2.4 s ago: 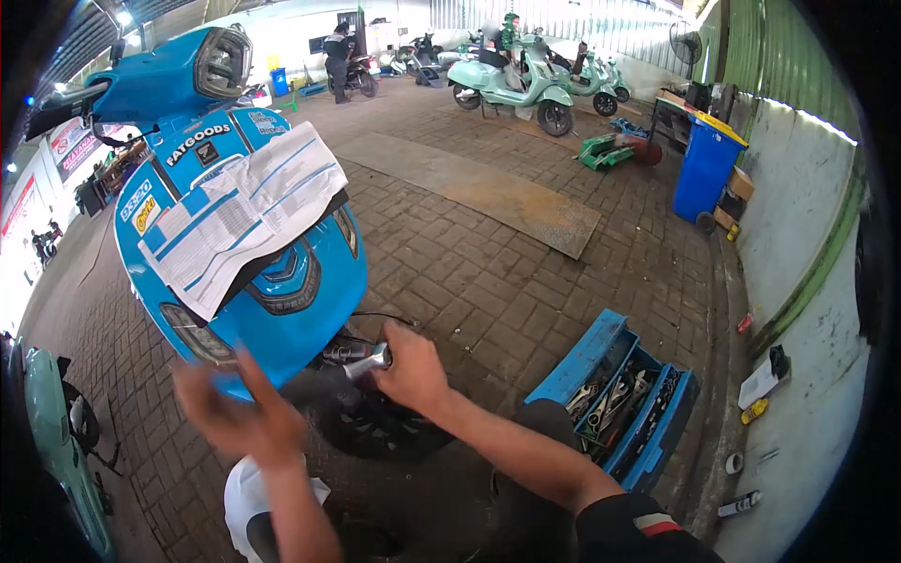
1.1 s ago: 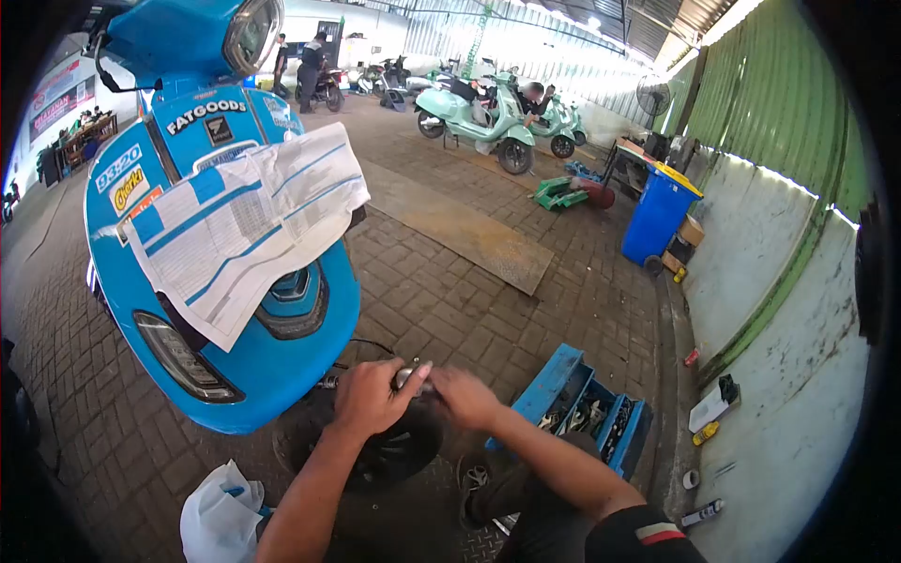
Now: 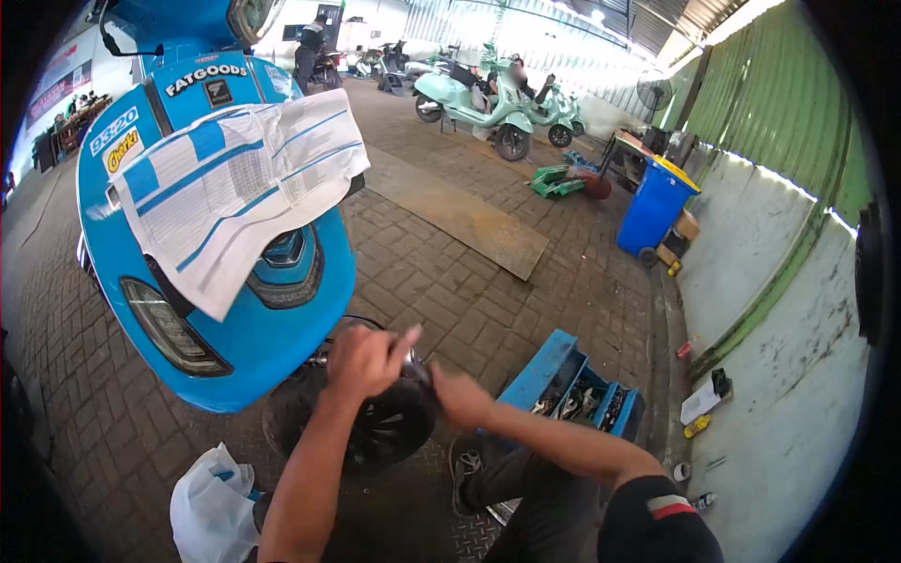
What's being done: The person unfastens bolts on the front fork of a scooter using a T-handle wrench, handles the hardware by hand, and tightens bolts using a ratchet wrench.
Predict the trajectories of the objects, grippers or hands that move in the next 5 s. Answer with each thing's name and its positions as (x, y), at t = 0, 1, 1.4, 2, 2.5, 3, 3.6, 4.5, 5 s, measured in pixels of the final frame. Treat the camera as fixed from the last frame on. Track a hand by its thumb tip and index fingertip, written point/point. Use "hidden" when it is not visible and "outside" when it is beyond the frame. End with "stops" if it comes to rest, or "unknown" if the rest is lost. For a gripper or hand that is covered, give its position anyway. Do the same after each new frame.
chrome ratchet wrench with black grip and socket extension: (417, 369) (415, 343) (399, 404) (407, 394) (410, 331) (411, 378) (408, 408) (414, 357) (411, 407)
left hand: (406, 329)/(387, 351) (419, 371)/(390, 366) (406, 358)/(384, 364) (423, 364)/(388, 362) (421, 369)/(383, 364) (409, 351)/(384, 357) (413, 357)/(386, 364) stops
right hand: (431, 393)/(434, 360) (439, 321)/(432, 305) (390, 482)/(397, 437) (420, 449)/(426, 405) (433, 317)/(425, 301) (427, 440)/(435, 398) (401, 473)/(425, 430) (440, 407)/(441, 371) (417, 474)/(426, 426)

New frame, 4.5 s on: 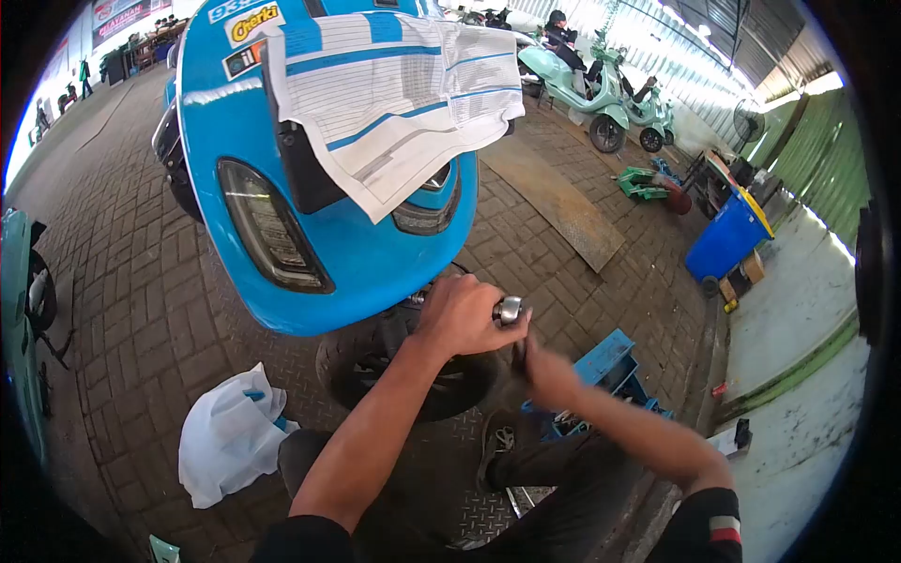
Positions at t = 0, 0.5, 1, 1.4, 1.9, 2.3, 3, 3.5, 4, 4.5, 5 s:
chrome ratchet wrench with black grip and socket extension: (512, 318) (500, 368) (512, 326) (516, 318) (502, 371) (523, 294) (524, 300) (517, 344) (507, 367) (515, 302) (522, 307)
right hand: (518, 375)/(527, 339) (482, 438)/(502, 391) (525, 347)/(531, 320) (516, 344)/(519, 318) (477, 399)/(482, 400) (518, 296)/(525, 283) (516, 300)/(520, 288) (501, 383)/(512, 369) (483, 407)/(494, 402) (517, 306)/(521, 294) (498, 325)/(501, 309)

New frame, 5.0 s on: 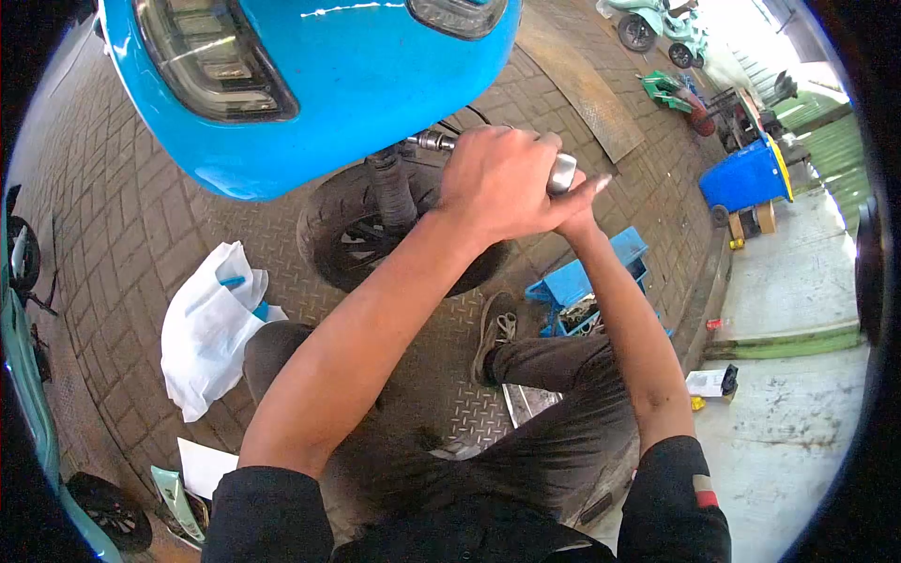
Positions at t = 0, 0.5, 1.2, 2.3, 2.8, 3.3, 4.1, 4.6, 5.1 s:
chrome ratchet wrench with black grip and socket extension: (562, 173) (548, 223) (596, 153) (552, 243) (599, 162) (598, 149) (603, 150) (550, 230) (605, 137)
left hand: (589, 183)/(534, 172) (589, 157)/(520, 168) (593, 186)/(530, 168) (590, 184)/(537, 166) (583, 182)/(533, 166) (583, 184)/(530, 163) (581, 183)/(532, 159) (587, 181)/(529, 166) (579, 176)/(532, 161)
right hand: (522, 193)/(527, 175) (498, 279)/(510, 277) (539, 177)/(544, 158) (493, 288)/(504, 277) (543, 210)/(549, 197) (555, 184)/(556, 167) (561, 170)/(562, 151) (490, 293)/(507, 304) (550, 179)/(559, 155)

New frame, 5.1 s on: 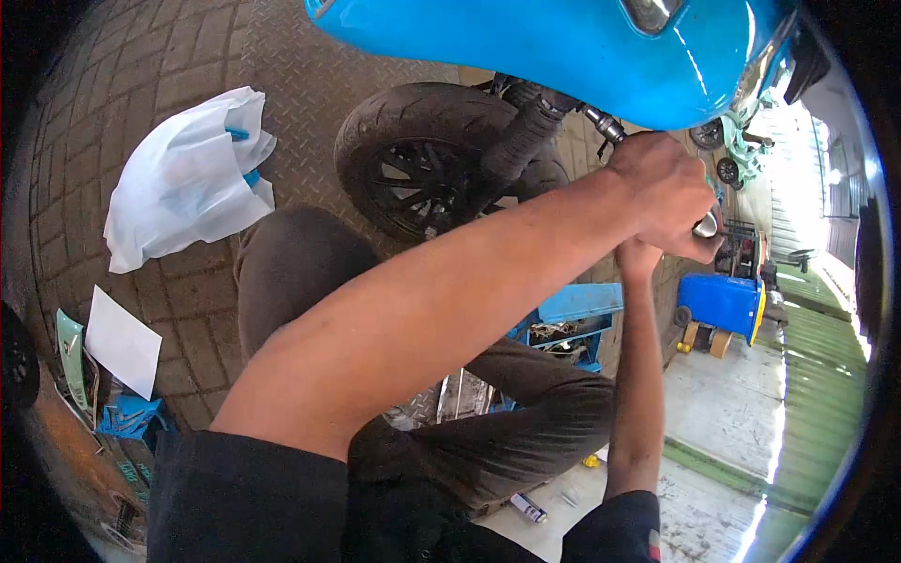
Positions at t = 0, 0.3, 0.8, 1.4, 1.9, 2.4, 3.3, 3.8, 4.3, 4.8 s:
chrome ratchet wrench with black grip and socket extension: (703, 225) (643, 274) (697, 226) (684, 230) (638, 272) (694, 225) (674, 249) (640, 273) (664, 255) (658, 247)
left hand: (697, 251)/(661, 209) (698, 246)/(648, 217) (704, 255)/(653, 207) (700, 260)/(650, 206) (702, 254)/(647, 208) (699, 254)/(656, 210) (673, 264)/(650, 224) (701, 249)/(658, 216) (666, 267)/(650, 235) (664, 265)/(662, 216)
right hand: (620, 217)/(638, 203) (544, 303)/(545, 321) (620, 216)/(634, 209) (623, 214)/(636, 202) (549, 284)/(554, 293) (621, 200)/(637, 193) (595, 216)/(624, 207) (553, 290)/(552, 304) (604, 249)/(617, 238) (623, 219)/(644, 214)

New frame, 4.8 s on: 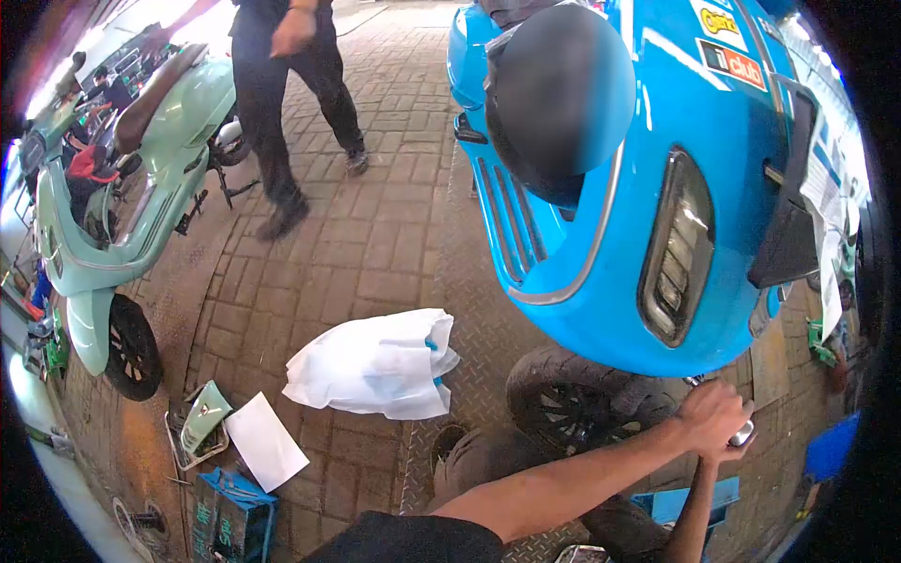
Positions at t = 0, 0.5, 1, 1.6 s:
chrome ratchet wrench with black grip and socket extension: (741, 435) (717, 449) (720, 439) (713, 441)
left hand: (732, 450)/(732, 413) (718, 463)/(738, 416) (716, 456)/(726, 415) (729, 448)/(725, 422)
right hand: (721, 418)/(739, 408) (715, 425)/(731, 411) (712, 431)/(725, 411) (704, 424)/(713, 428)

